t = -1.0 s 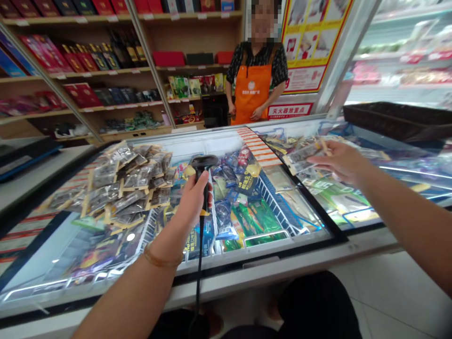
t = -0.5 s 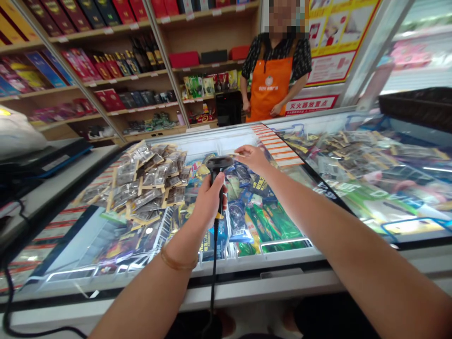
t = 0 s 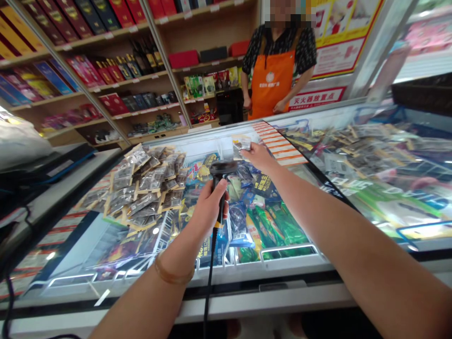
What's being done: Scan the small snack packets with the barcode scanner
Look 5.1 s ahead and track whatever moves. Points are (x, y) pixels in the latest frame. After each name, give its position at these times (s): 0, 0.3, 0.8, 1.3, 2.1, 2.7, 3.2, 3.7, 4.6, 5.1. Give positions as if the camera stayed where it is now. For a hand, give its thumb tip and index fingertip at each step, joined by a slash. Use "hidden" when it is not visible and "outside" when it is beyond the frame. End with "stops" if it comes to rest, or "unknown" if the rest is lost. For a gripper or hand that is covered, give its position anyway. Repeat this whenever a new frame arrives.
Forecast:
black handheld barcode scanner: (223, 175) (230, 176) (233, 177) (173, 171) (107, 198) (219, 174) (213, 175) (208, 174) (221, 178) (222, 178)
small clear snack packet with tan edges: (242, 146) (241, 151) (237, 150) (241, 155) (160, 166) hidden hidden hidden hidden hidden
small clear snack packet with tan edges: hidden hidden hidden hidden hidden hidden (340, 147) (230, 151) stops
left hand: (229, 178)/(224, 191) (235, 184)/(228, 193) (239, 186)/(232, 194) (177, 172)/(182, 184) (109, 197)/(123, 207) (225, 175)/(222, 185) (215, 179)/(215, 190) (212, 179)/(214, 184) (226, 188)/(220, 197) (228, 189)/(222, 196)
right hand: (240, 151)/(239, 149) (240, 144)/(238, 149) (235, 147)/(237, 154) (240, 150)/(241, 153) (162, 169)/(168, 171) unknown

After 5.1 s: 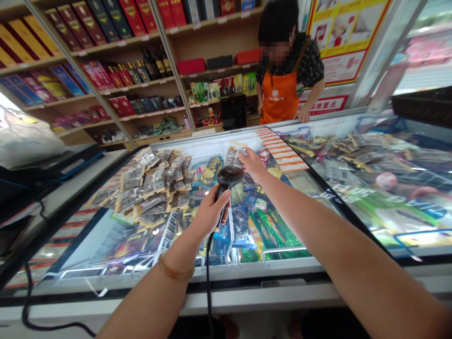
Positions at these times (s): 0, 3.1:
right hand: (237, 153)/(236, 153) (310, 155)/(311, 147)

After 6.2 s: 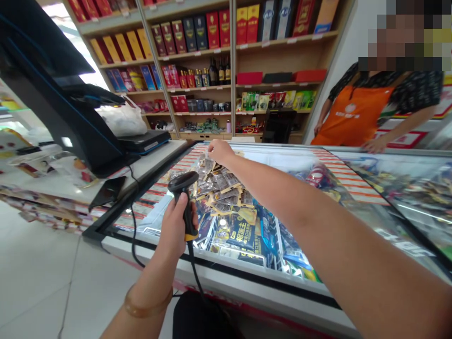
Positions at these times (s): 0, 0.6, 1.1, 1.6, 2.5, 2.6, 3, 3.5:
black handheld barcode scanner: (183, 188) (297, 180) (322, 194) (316, 190) (321, 194) (321, 194) (323, 195) (292, 181)
small clear snack packet with tan edges: hidden hidden hidden (341, 164) (311, 169) (310, 169) (309, 170) (309, 174)
left hand: (190, 191)/(190, 200) (308, 182)/(294, 192) (333, 199)/(313, 206) (327, 197)/(310, 205) (333, 204)/(314, 211) (333, 205)/(314, 211) (335, 206)/(314, 210) (305, 190)/(287, 198)
right hand: (211, 154)/(209, 154) (344, 170)/(339, 170) unknown

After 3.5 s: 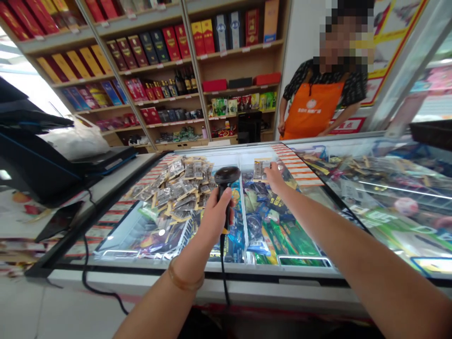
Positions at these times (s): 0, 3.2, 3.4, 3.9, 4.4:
black handheld barcode scanner: (226, 181) (271, 184) (263, 183) (269, 184) (273, 185)
small clear snack packet with tan edges: hidden (302, 155) (273, 164) stops
left hand: (232, 188)/(228, 197) (280, 190)/(271, 200) (273, 188)/(266, 198) (278, 191)/(270, 200) (281, 192)/(273, 200)
right hand: (262, 167)/(263, 165) (300, 158)/(302, 148) (270, 165)/(270, 162) stops

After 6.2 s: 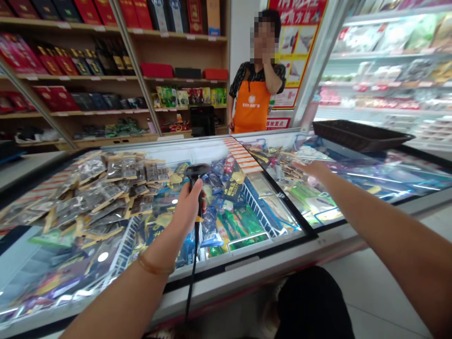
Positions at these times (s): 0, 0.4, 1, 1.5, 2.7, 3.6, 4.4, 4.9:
black handheld barcode scanner: (196, 176) (196, 179) (205, 179) (206, 179) (41, 215) (115, 197) (220, 179) (228, 181)
small clear snack packet with tan edges: hidden (295, 155) (215, 160) (214, 158) (157, 182) (161, 188) (163, 197) (163, 197)
left hand: (205, 179)/(200, 188) (204, 182)/(200, 191) (210, 187)/(207, 194) (211, 186)/(208, 195) (51, 219)/(63, 231) (123, 204)/(129, 214) (228, 185)/(223, 196) (234, 188)/(229, 197)
right hand: (292, 163)/(303, 163) (287, 150)/(290, 154) (216, 159)/(216, 158) (214, 160)/(214, 161) (161, 180)/(170, 177) (171, 177)/(175, 180) unknown

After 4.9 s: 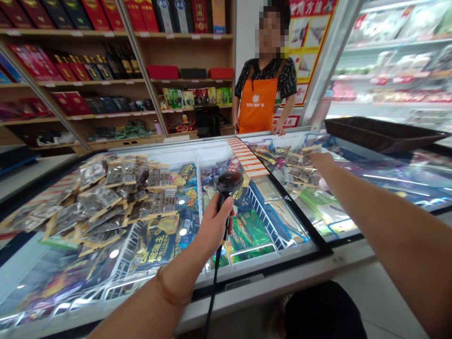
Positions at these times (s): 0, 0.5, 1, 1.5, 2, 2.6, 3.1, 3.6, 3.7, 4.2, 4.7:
black handheld barcode scanner: (228, 187) (229, 188) (233, 188) (205, 181) (82, 204) (157, 186) (223, 187) (220, 188) (219, 187) (228, 188) (229, 188)
small clear snack packet with tan edges: hidden hidden (233, 160) (230, 164) (158, 177) stops
small clear snack packet with tan edges: hidden hidden hidden hidden hidden hidden hidden (262, 156) (243, 159) (230, 164) (234, 163)
left hand: (235, 196)/(230, 205) (236, 199)/(230, 207) (239, 200)/(233, 208) (216, 188)/(213, 198) (91, 211)/(102, 222) (165, 191)/(168, 202) (232, 190)/(226, 200) (228, 191)/(222, 201) (228, 192)/(223, 202) (235, 198)/(229, 204) (236, 197)/(229, 202)

